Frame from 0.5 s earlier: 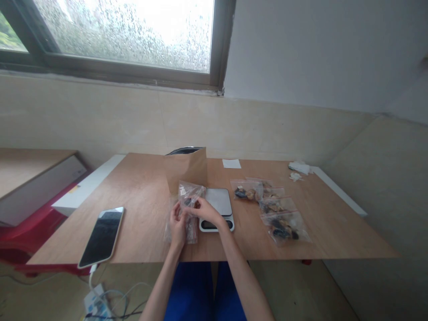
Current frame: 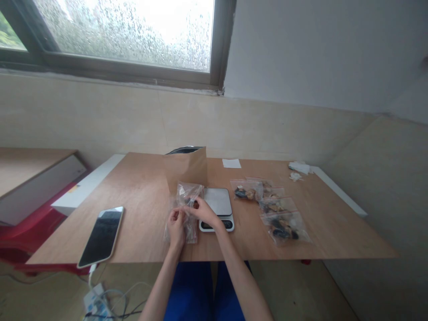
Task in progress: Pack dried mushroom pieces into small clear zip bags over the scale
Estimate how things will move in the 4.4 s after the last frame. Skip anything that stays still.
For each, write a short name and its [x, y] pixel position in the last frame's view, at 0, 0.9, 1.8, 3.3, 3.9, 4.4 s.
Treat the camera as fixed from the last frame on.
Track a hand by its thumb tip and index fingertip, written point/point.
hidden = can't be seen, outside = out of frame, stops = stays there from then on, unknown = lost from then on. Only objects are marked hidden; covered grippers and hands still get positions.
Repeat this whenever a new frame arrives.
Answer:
small clear zip bag: [189, 202] [184, 202] [184, 201] [184, 200] [191, 202] [205, 197]
handful of dried mushroom pieces: [195, 204] [198, 202] [185, 146] hidden hidden hidden
right hand: [182, 208]/[183, 199] [190, 201]/[195, 195] [178, 145]/[178, 142] [184, 148]/[177, 149] [200, 191]/[198, 193] [203, 207]/[205, 202]

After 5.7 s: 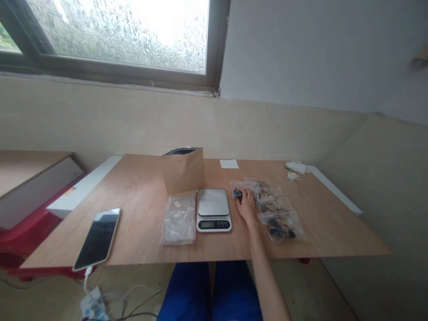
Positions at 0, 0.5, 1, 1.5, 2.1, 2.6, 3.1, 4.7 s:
small clear zip bag: [244, 191] [243, 192] [249, 189] [213, 216] [203, 218] [209, 216] [198, 213] [186, 208]
handful of dried mushroom pieces: [238, 193] [237, 195] [244, 198] [216, 228] [213, 222] [211, 219] [195, 214] [195, 182]
handful of dried mushroom pieces: hidden hidden hidden [215, 202] [212, 204] [210, 206] [194, 206] [186, 215]
right hand: [239, 199]/[239, 190] [239, 199]/[239, 190] [249, 190]/[248, 188] [225, 201]/[229, 194] [201, 214]/[203, 227] [228, 200]/[228, 213] [212, 202]/[209, 201] [200, 178]/[201, 173]

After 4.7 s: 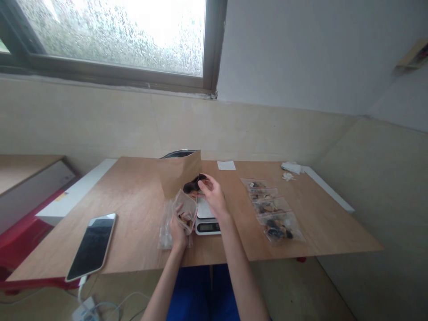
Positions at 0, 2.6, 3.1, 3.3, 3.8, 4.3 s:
small clear zip bag: [185, 211] [189, 215] [192, 214] [192, 216] [191, 217] [184, 216]
right hand: [198, 181]/[200, 175] [186, 221]/[189, 223] [189, 228]/[189, 231] [189, 230]/[188, 232] [192, 231]/[193, 230] [184, 228]/[188, 224]

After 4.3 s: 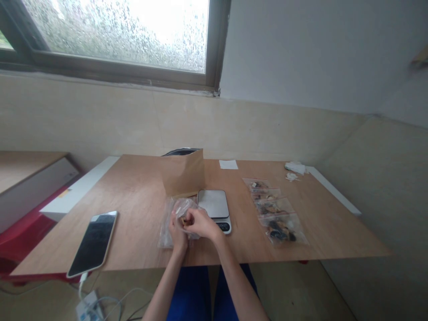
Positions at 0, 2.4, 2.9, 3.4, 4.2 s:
small clear zip bag: [185, 215] [194, 221] [208, 222] [197, 226] [182, 217]
left hand: [177, 211]/[183, 212] [179, 209]/[184, 209] [174, 202]/[182, 199] [185, 204]/[188, 206] [164, 202]/[171, 205]
right hand: [185, 227]/[189, 223] [202, 205]/[204, 207] [217, 199]/[212, 202] [216, 201]/[200, 206] [191, 219]/[191, 228]

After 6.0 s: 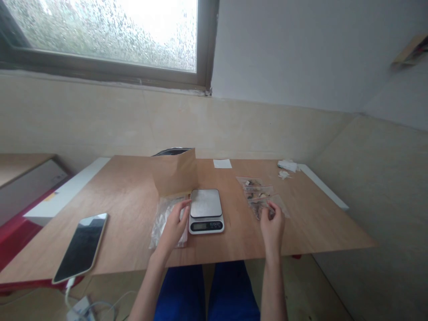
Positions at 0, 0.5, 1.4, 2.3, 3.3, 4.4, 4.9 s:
small clear zip bag: [273, 210] [196, 212] [192, 210] [199, 206] [181, 210] [174, 207] [169, 206]
handful of dried mushroom pieces: [270, 213] [200, 217] hidden [198, 207] [180, 213] [178, 210] [178, 209]
left hand: [189, 208]/[192, 203] [188, 203]/[192, 203] [193, 211]/[193, 223] [176, 211]/[171, 227] [172, 206]/[183, 205] [169, 202]/[177, 208] unknown
right hand: [265, 208]/[265, 201] [196, 227]/[186, 220] [195, 208]/[192, 214] [224, 200]/[224, 207] [184, 215]/[182, 201] [176, 212]/[173, 202] [180, 205]/[177, 201]

